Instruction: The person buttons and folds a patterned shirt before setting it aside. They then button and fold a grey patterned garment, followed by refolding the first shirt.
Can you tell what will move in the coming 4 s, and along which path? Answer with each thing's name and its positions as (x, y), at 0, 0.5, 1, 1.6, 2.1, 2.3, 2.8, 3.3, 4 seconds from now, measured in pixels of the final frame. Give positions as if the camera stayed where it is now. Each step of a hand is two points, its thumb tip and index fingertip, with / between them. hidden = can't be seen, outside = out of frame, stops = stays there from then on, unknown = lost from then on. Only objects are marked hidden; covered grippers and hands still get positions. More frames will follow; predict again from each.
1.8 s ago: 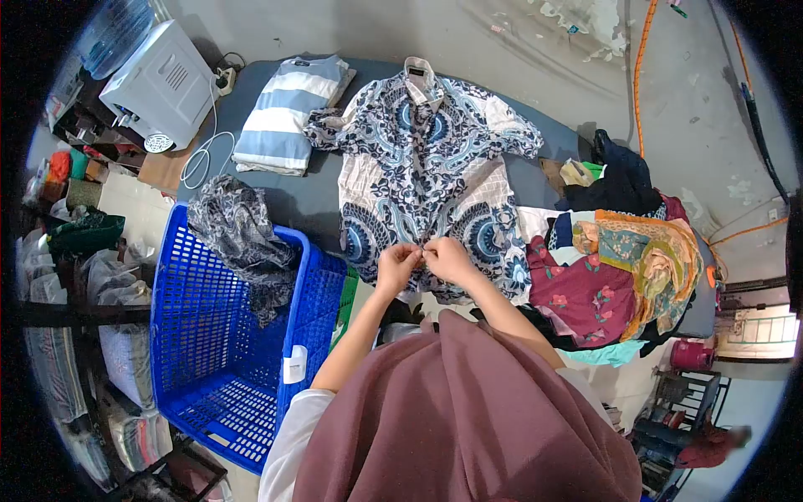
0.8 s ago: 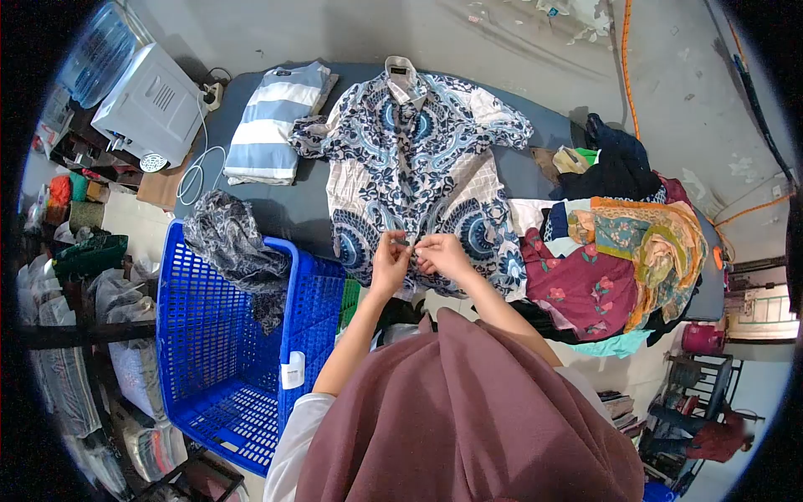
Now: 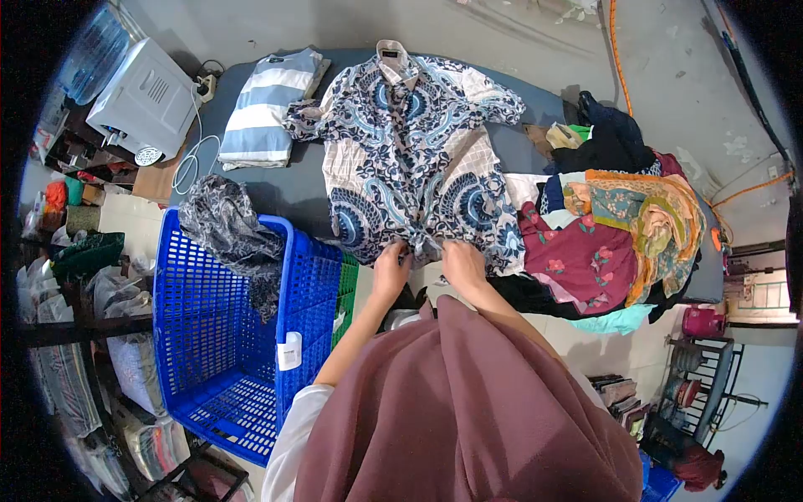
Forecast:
blue and white patterned shirt: (409, 161) (417, 181) (411, 190) (421, 188) (410, 136) (411, 134) (582, 152) (670, 208) (636, 218)
left hand: (408, 256)/(404, 245) (415, 260)/(414, 257) (415, 268)/(415, 267) (411, 264)/(409, 269) (400, 221)/(392, 203) (343, 152)/(306, 155) (472, 287)/(474, 290) (569, 184)/(561, 143) (389, 259)/(375, 248)
right hand: (446, 252)/(448, 252) (438, 265)/(439, 266) (423, 268)/(421, 270) (418, 270)/(422, 269) (429, 247)/(426, 251) (442, 223)/(442, 224) (555, 216)/(551, 207) (738, 219)/(742, 238) (564, 184)/(577, 171)

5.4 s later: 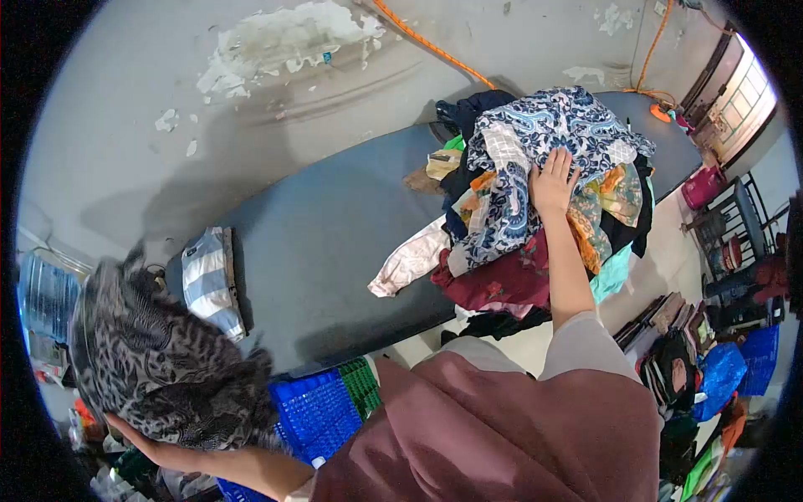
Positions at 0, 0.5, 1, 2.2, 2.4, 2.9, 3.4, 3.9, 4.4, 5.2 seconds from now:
blue and white patterned shirt: (546, 157) (539, 162) (524, 167) (541, 151) stops
dark grey patterned shirt: (169, 370) (322, 252) (237, 273) (205, 295) (232, 256) (236, 220) (298, 260) (250, 255) (234, 277) (253, 296)
left hand: (122, 443)/(101, 421) (229, 279)/(213, 278) (320, 354)/(379, 295) (171, 423)/(167, 396) (288, 283)/(248, 232) (240, 245)/(250, 240) (244, 318)/(248, 322) (245, 305)/(255, 300) (243, 319)/(260, 317) (437, 341)/(440, 351)
right hand: (536, 167)/(558, 150) (556, 148)/(555, 145) (559, 145)/(570, 141) (310, 235)/(335, 238) (331, 176)/(333, 186) (444, 28)/(413, 22) (402, 185)/(416, 166) (475, 161)/(477, 159) (484, 171)/(492, 160) (332, 254)/(323, 256)

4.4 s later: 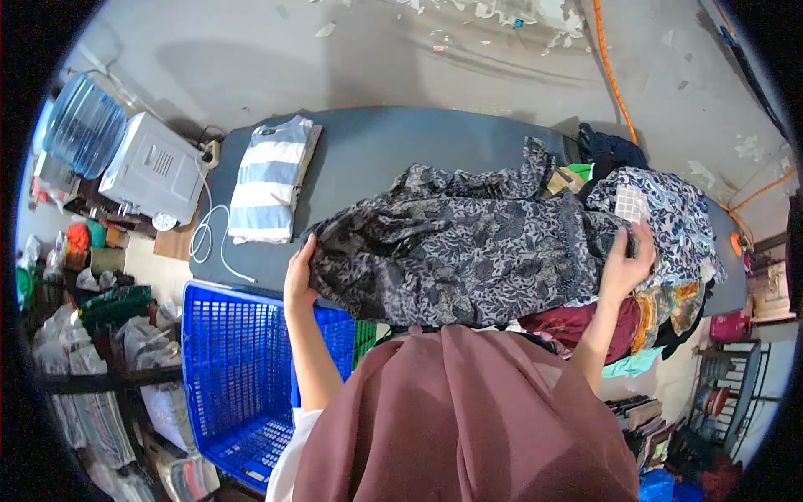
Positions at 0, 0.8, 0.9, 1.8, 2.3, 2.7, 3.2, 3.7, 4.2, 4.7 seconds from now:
dark grey patterned shirt: (458, 248) (557, 328) (539, 366) (242, 465) (403, 428) (452, 469) (500, 481) outside outside hidden
left hand: (312, 235)/(329, 239) (537, 367)/(524, 371) (530, 357)/(522, 362) (296, 392)/(304, 383) (438, 325)/(398, 287) (417, 289)/(413, 279) (363, 314)/(358, 312) (486, 497)/(496, 485) (499, 474)/(489, 458) outside
right hand: (625, 231)/(634, 225) (468, 228)/(456, 223) (458, 240)/(446, 236) (327, 342)/(327, 335) (353, 398)/(354, 391) (491, 453)/(494, 443) (642, 431)/(636, 440) (515, 460)/(509, 457) (563, 472)/(563, 472) outside

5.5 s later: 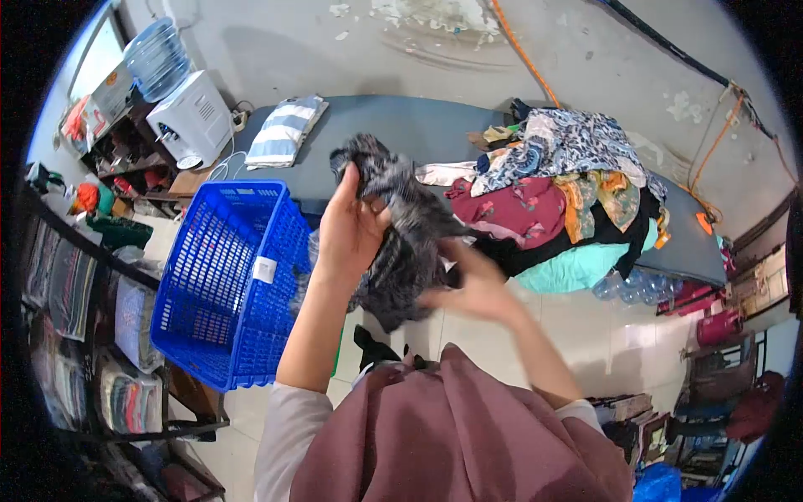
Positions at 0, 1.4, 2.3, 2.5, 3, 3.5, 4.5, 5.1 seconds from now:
dark grey patterned shirt: (399, 238) (395, 113) (408, 159) (394, 141) (387, 158) stops
left hand: (348, 168)/(375, 162) (377, 85)/(363, 73) (379, 117)/(375, 120) (395, 118)/(395, 113) (409, 143)/(407, 139) (405, 149)/(406, 147) (399, 131)/(400, 140) (400, 135)/(399, 140)
right hand: (426, 292)/(443, 249) (464, 75)/(472, 81) (466, 134)/(473, 137) (439, 114)/(442, 116) (416, 139)/(419, 141) (413, 144)/(417, 144) (403, 130)/(400, 134) (402, 141)/(403, 142)

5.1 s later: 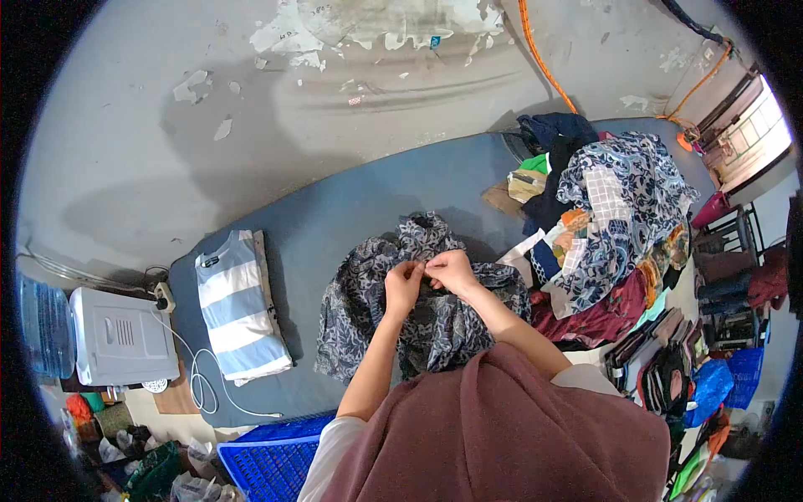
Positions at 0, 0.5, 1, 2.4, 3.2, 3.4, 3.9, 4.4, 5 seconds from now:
dark grey patterned shirt: (424, 307) (424, 310) (414, 315) (429, 319) (433, 312) (428, 316) (456, 314) (486, 294) (401, 279)
left hand: (421, 265)/(418, 266) (420, 262)/(417, 264) (440, 291)/(433, 293) (394, 261)/(418, 261) (385, 252)/(389, 239) (382, 259)/(388, 245) (429, 289)/(404, 242) (338, 302)/(341, 296) (407, 337)/(401, 342)
right hand: (426, 270)/(426, 270) (435, 278)/(435, 274) (439, 246)/(459, 240) (480, 251)/(467, 240) (476, 244)/(469, 241) (452, 273)/(474, 241) (535, 247)/(527, 215) (620, 178)/(629, 151) (490, 305)/(496, 294)

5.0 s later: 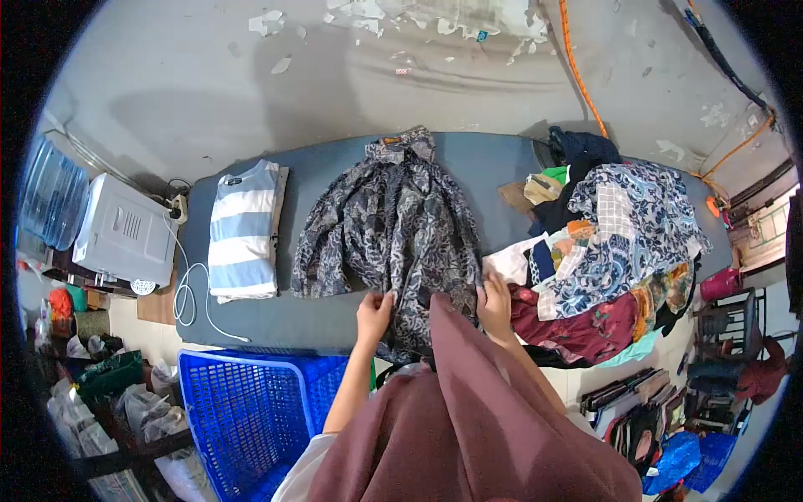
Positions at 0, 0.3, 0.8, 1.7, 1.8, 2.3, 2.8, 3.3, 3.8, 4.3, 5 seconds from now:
dark grey patterned shirt: (401, 238) (422, 249) (464, 295) (421, 290) (416, 283) (393, 259) (399, 255) (398, 259) stops
left hand: (390, 295)/(384, 299) (351, 292)/(357, 296) (343, 318)/(337, 316) (435, 277)/(432, 266) (423, 257)/(420, 244) (417, 233)/(404, 228) (406, 239)/(406, 234) (407, 235)/(407, 228) (412, 232)/(406, 233) (416, 232)/(411, 234) (415, 225)/(416, 228)
right hand: (479, 288)/(487, 280) (528, 252)/(528, 251) (569, 268)/(568, 257) (477, 272)/(485, 266) (453, 247)/(460, 236) (429, 218)/(435, 211) (441, 222)/(442, 220) (439, 229)/(443, 225) (438, 219)/(442, 222) (430, 222)/(437, 218) (423, 222)/(424, 224)

